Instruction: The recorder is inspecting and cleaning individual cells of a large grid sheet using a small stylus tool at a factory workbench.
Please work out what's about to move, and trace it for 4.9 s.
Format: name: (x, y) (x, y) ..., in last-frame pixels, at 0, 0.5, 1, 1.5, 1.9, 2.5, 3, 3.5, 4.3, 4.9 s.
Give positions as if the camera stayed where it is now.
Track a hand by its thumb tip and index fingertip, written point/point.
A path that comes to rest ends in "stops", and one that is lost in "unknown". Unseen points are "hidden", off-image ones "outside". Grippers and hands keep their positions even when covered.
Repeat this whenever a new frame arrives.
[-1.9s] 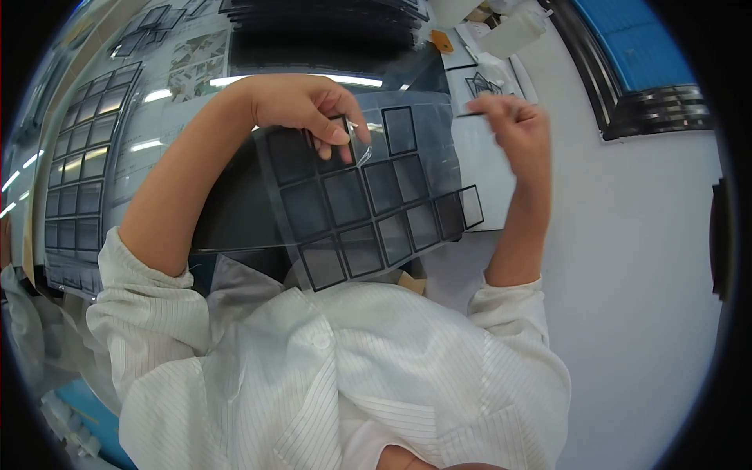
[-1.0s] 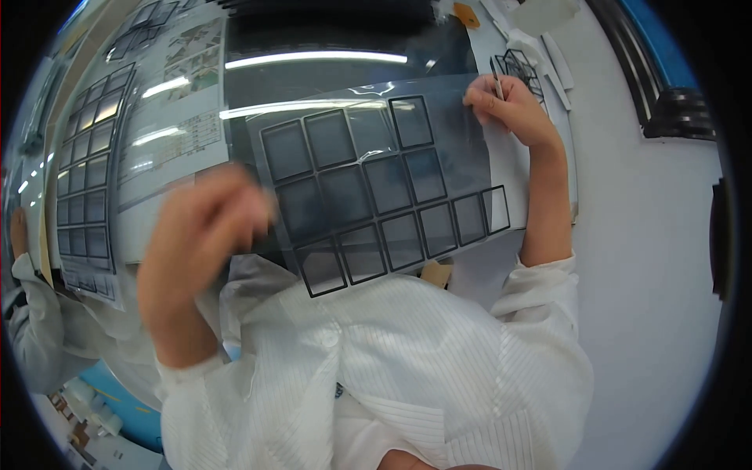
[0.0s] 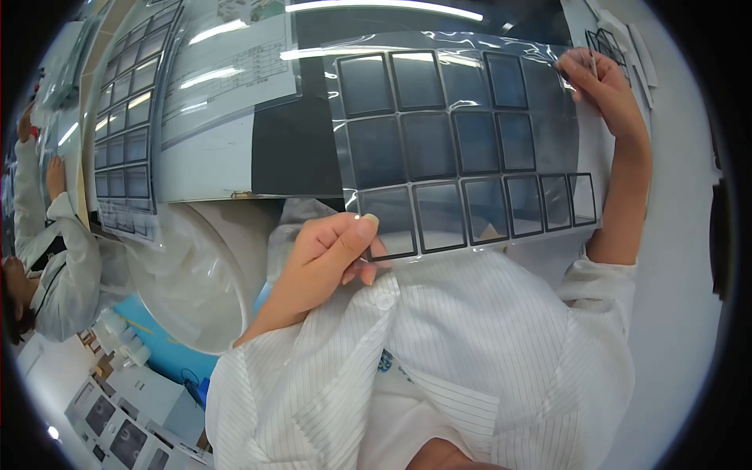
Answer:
clear sheet with black frame grid: (461, 146) (471, 148) (483, 152) (466, 149) (458, 147) (435, 177) (407, 162) (368, 135) (345, 125) (370, 171)
small craft knife: (593, 65) (591, 67) (591, 67) (591, 68) (591, 69) (576, 92) (595, 49) (327, 203) (295, 196) (397, 202)
left hand: (368, 219)/(380, 260) (344, 217)/(359, 263) (316, 210)/(326, 247) (327, 207)/(340, 239) (322, 202)/(351, 252) (292, 234)/(298, 261) (300, 213)/(267, 147) (295, 218)/(286, 150) (298, 220)/(295, 152) (298, 221)/(291, 147)
right hand: (562, 62)/(559, 68) (563, 59)/(563, 80) (555, 64)/(554, 78) (566, 68)/(566, 84) (561, 63)/(560, 76) (546, 108)/(547, 100) (559, 53)/(569, 36) (357, 205)/(324, 201) (330, 202)/(306, 197) (422, 206)/(406, 201)

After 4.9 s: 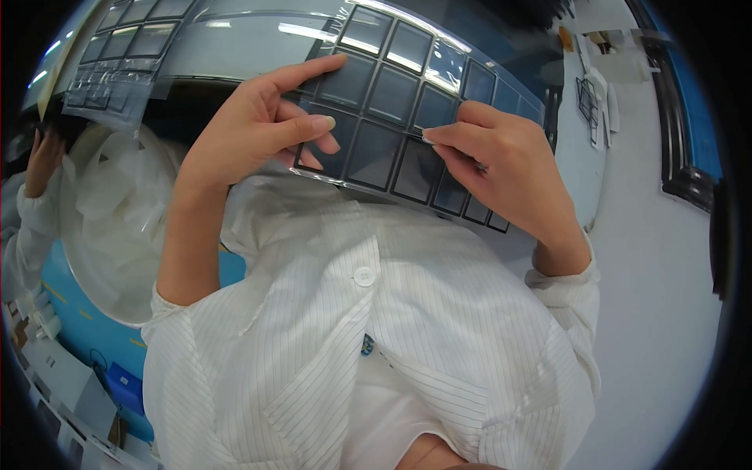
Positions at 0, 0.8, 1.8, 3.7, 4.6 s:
clear sheet with black frame grid: (417, 103) (449, 118) (426, 89) (426, 97) (439, 97)
small craft knife: (429, 139) (508, 180) (493, 112) (486, 118) (455, 71)
right hand: (450, 148)/(441, 137) (520, 187)/(516, 178) (493, 113)/(501, 102) (485, 114)/(492, 96) (461, 79)/(467, 50)

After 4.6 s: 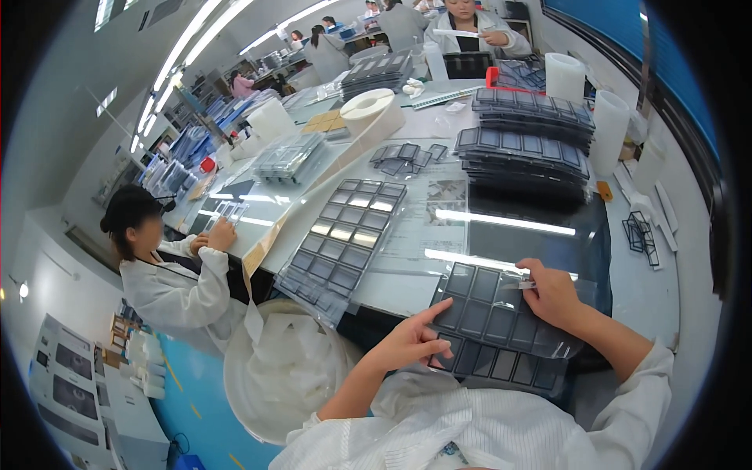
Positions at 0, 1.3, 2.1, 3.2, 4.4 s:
clear sheet with black frame grid: (503, 310) (500, 298) (520, 305) stops
small craft knife: (522, 283) (529, 282) (518, 322) (585, 221) (590, 233)
strip of six black frames: (496, 364) (374, 423) (428, 404) (498, 231) (515, 223)
left hand: (446, 349)/(449, 306) (344, 434)/(349, 424) (394, 408)/(404, 395) (419, 208)/(422, 211) (453, 220)/(450, 216)
right hand: (528, 287)/(524, 266) (530, 284)/(525, 270) (500, 346)/(488, 326) (563, 231)/(561, 232) (577, 237)/(577, 235)

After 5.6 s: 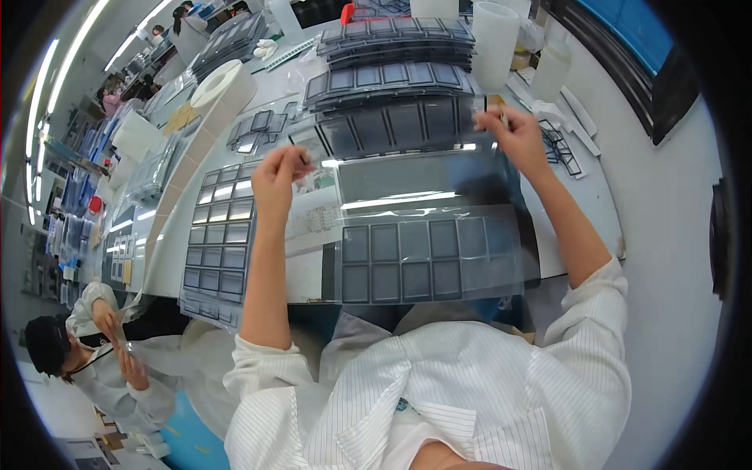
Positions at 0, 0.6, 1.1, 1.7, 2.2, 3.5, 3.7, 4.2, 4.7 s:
clear sheet with black frame grid: (425, 258) (425, 258) (421, 261) (433, 236) (430, 246) (420, 236) (422, 241) (423, 232) (423, 232)
small craft knife: (505, 120) (465, 136) (441, 190) (479, 190) (494, 225) (400, 299) (433, 297) (498, 284) (517, 247)
clear film offcut: hidden hidden hidden hidden hidden hidden (425, 319) (428, 319) (250, 342)
left hand: (294, 147)/(304, 151) (318, 183)/(312, 186) (405, 333)/(412, 338) (419, 311)/(433, 311) (413, 317)/(406, 319) (400, 317)/(387, 276) (399, 317)/(387, 277) (398, 322)/(388, 283) (249, 359)/(246, 348)
right hand: (480, 117)/(476, 117) (459, 150)/(459, 140) (442, 201)/(447, 191) (475, 201)/(487, 198) (487, 243)/(506, 242) (434, 307)/(410, 298) (464, 303)/(443, 296) (520, 278)/(511, 279) (517, 250)/(515, 244)

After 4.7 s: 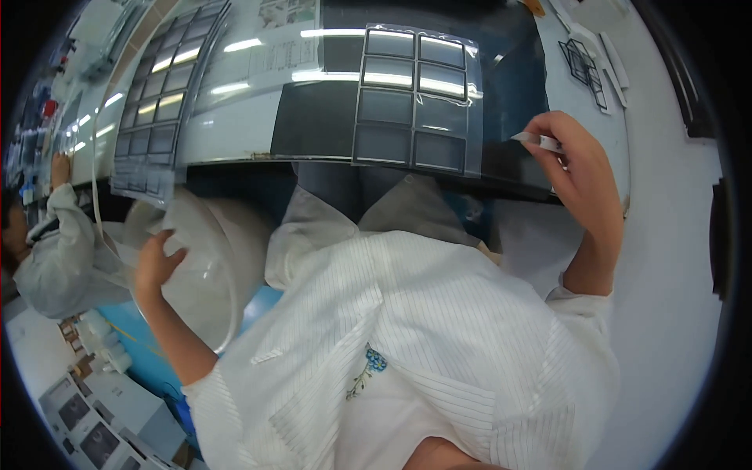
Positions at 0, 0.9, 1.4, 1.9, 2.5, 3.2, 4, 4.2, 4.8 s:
clear sheet with black frame grid: (416, 96) (420, 130) (419, 146) (419, 149) (418, 147) (406, 168) (399, 171) stops
small craft knife: (539, 141) (461, 205) (520, 172) (517, 165) (517, 164) (527, 140) (486, 192) (534, 125) (494, 100)
left hand: (186, 245)/(183, 232) (360, 68)/(344, 69) (341, 176)/(330, 140) (380, 218)/(377, 185) (325, 170)/(311, 146) (338, 180)/(324, 124) (333, 178)/(321, 128) (334, 179)/(322, 127) (328, 169)/(312, 120)
right hand: (538, 145)/(538, 136) (447, 209)/(434, 210) (498, 159)/(507, 182) (495, 158)/(508, 186) (495, 158)/(507, 186) (498, 149)/(509, 154) (493, 159)/(472, 127) (516, 118)/(509, 93) (481, 107)/(497, 111)

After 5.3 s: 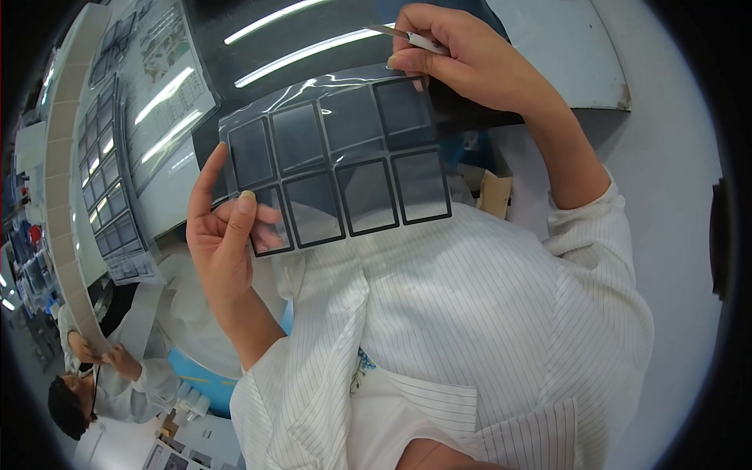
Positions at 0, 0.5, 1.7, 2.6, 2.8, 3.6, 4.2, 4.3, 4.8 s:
clear sheet with black frame grid: (333, 162) (337, 161) (326, 147) (301, 152) (302, 154) (329, 154) (340, 153) (341, 154) (328, 122)
small craft knife: (414, 39) (418, 36) (310, 127) (271, 182) (285, 176) (338, 155) (396, 139) (406, 139) (484, 125)
left hand: (246, 195)/(222, 153) (249, 197)/(224, 151) (287, 190)/(262, 138) (287, 193)/(267, 137) (288, 194)/(267, 138) (288, 192)/(264, 137) (284, 194)/(263, 140) (285, 194)/(263, 140) (289, 199)/(264, 142)
right hand: (398, 53)/(416, 51) (396, 58)/(412, 57) (331, 133)/(294, 123) (299, 176)/(268, 177) (299, 178)/(275, 178) (367, 149)/(348, 146) (421, 137)/(408, 131) (428, 134)/(414, 130) (508, 106)/(499, 100)

